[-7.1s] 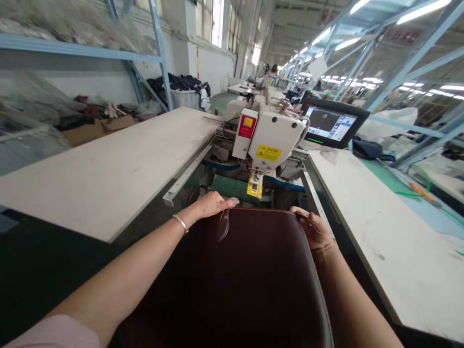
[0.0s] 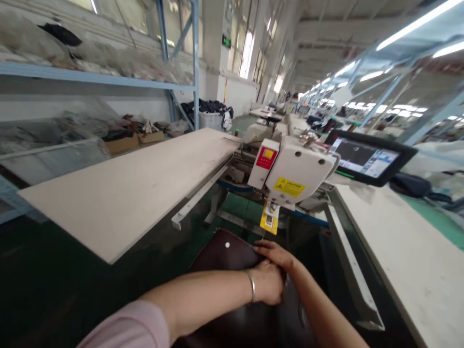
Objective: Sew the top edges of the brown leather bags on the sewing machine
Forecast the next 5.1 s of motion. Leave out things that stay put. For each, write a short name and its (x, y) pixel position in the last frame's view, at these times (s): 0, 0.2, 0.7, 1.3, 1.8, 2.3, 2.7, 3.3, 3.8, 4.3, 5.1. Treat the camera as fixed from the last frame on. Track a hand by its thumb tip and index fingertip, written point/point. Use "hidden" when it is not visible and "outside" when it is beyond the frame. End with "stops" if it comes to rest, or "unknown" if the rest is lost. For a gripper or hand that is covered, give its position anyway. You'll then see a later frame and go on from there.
brown leather bag: (236, 290) (241, 323) (243, 307) (269, 271) (270, 261) (269, 259) (271, 259) (271, 260) (270, 261) (270, 264) (273, 268)
left hand: (286, 309)/(284, 293) (270, 302)/(265, 288) (248, 239)/(235, 239) (261, 209)/(263, 204) (262, 207)/(262, 202) (260, 209)/(264, 205) (265, 217)/(264, 203) (266, 217)/(265, 204) (266, 217)/(265, 205) (266, 218)/(265, 206) (268, 223)/(263, 208)
right hand: (252, 251)/(253, 250) (258, 257)/(262, 263) (273, 252)/(284, 261) (292, 220)/(303, 228) (292, 217)/(302, 225) (291, 217)/(302, 225) (291, 217)/(302, 226) (291, 218)/(295, 224) (291, 219)/(294, 225) (291, 220)/(294, 226) (284, 217)/(285, 223)

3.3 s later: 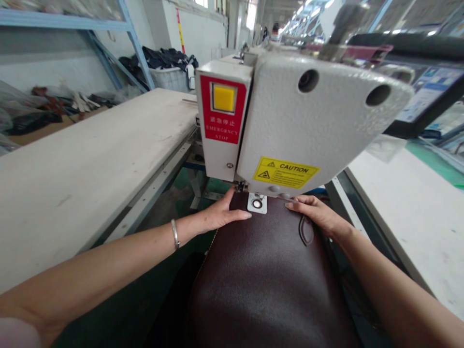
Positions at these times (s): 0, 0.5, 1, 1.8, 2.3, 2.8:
brown leather bag: (265, 276) (264, 278) (264, 281) (269, 284) (267, 275) (267, 280)
right hand: (287, 204)/(292, 209) (287, 206)/(291, 212) (288, 207)/(291, 212) (277, 205)/(278, 210) (277, 201)/(275, 199) (277, 202)/(277, 206)

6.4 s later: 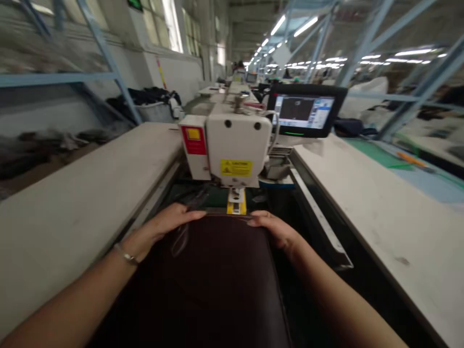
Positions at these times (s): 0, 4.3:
brown leather bag: (210, 285) (206, 256)
left hand: (203, 215)/(189, 229) (212, 188)/(208, 197)
right hand: (248, 222)/(249, 223) (244, 199)/(243, 196)

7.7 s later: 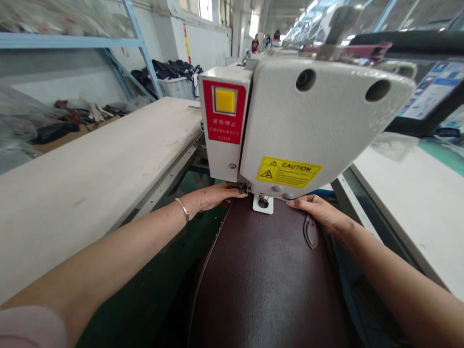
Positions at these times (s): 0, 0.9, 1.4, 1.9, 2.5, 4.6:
brown leather bag: (267, 278) (269, 271) (270, 274) (273, 283) (271, 289) (267, 304)
left hand: (247, 195)/(252, 192) (243, 195)/(249, 196) (258, 218)/(262, 191) (257, 218)/(257, 193) (258, 221)/(259, 192) (249, 269)/(248, 245)
right hand: (287, 203)/(295, 211) (290, 204)/(297, 210) (289, 202)/(294, 209) (287, 201)/(302, 215) (287, 201)/(306, 214) (297, 219)/(290, 218)

